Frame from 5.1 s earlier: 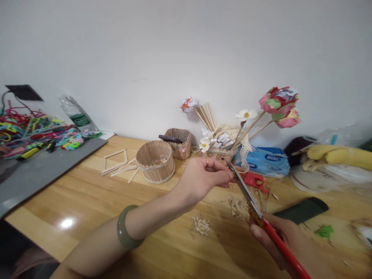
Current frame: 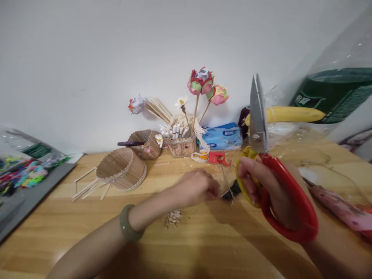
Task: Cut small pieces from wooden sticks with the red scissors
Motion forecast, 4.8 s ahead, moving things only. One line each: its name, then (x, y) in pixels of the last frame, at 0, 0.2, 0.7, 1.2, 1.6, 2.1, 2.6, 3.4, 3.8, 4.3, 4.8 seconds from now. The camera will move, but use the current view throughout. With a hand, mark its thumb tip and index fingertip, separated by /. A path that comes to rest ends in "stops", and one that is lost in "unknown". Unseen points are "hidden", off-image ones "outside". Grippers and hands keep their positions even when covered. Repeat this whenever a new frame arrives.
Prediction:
scissors with red and yellow handles: (262, 161) (261, 163) (235, 171) (233, 176) (232, 177) (231, 173) (233, 173) (221, 182) (210, 189) (205, 191) (202, 192)
short wooden stick piece: (219, 195) (218, 195) (209, 176) (206, 180) (206, 183) (204, 184) (204, 182) (192, 165) (184, 157) stops
left hand: (214, 196)/(219, 199) (213, 194)/(217, 197) (206, 177)/(207, 173) (208, 181)/(206, 180) (205, 184)/(205, 185) (204, 183)/(204, 186) (205, 183)/(204, 185) (193, 167)/(192, 168) (185, 159)/(183, 160) stops

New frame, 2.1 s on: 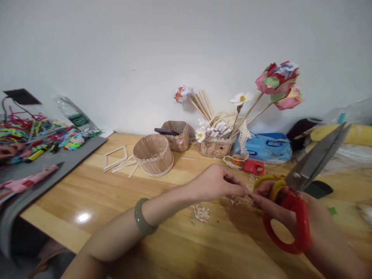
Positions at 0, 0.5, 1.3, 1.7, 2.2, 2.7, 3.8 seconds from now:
scissors with red and yellow handles: (292, 192) (294, 194) (280, 200) (266, 204) stops
short wooden stick piece: (248, 195) (249, 193) (244, 172) (239, 161) stops
left hand: (251, 194)/(249, 197) (254, 195)/(251, 196) (246, 175)/(244, 174) (240, 163)/(237, 164) stops
right hand: (248, 195)/(255, 196) (248, 196)/(257, 197) (251, 196)/(255, 203) (242, 204)/(250, 215) (251, 203)/(258, 221) (252, 200)/(266, 226) (250, 212)/(259, 225)

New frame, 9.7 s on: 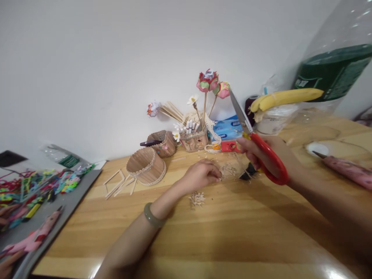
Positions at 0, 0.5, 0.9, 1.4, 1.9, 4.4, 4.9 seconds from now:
scissors with red and yellow handles: (255, 139) (258, 138) (263, 138) (263, 137) (251, 151) hidden hidden
flat tan wooden strip: hidden hidden hidden hidden hidden (194, 163) (187, 151)
left hand: (220, 179)/(221, 179) (215, 171)/(220, 172) (237, 191)/(237, 188) (221, 168)/(225, 166) (220, 161)/(218, 157) (190, 168)/(190, 171) (190, 160)/(188, 160)
right hand: (233, 137)/(246, 155) (240, 134)/(246, 152) (244, 138)/(258, 161) (245, 136)/(255, 156) (229, 160)/(230, 161) unknown

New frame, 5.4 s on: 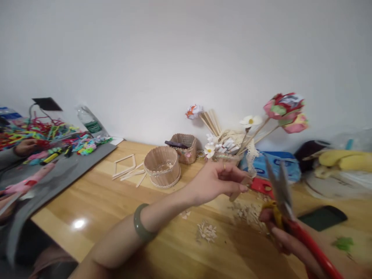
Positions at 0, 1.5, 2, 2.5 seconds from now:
scissors with red and yellow handles: (291, 221) (280, 230) (283, 230) (286, 233)
flat tan wooden strip: (241, 188) (257, 208) (252, 207) (247, 205)
left hand: (251, 190)/(245, 183) (279, 206)/(250, 197) (269, 205)/(251, 197) (258, 203)/(249, 197)
right hand: (264, 228)/(261, 229) (261, 230)/(247, 224) (268, 236)/(264, 242) (277, 242)/(275, 247)

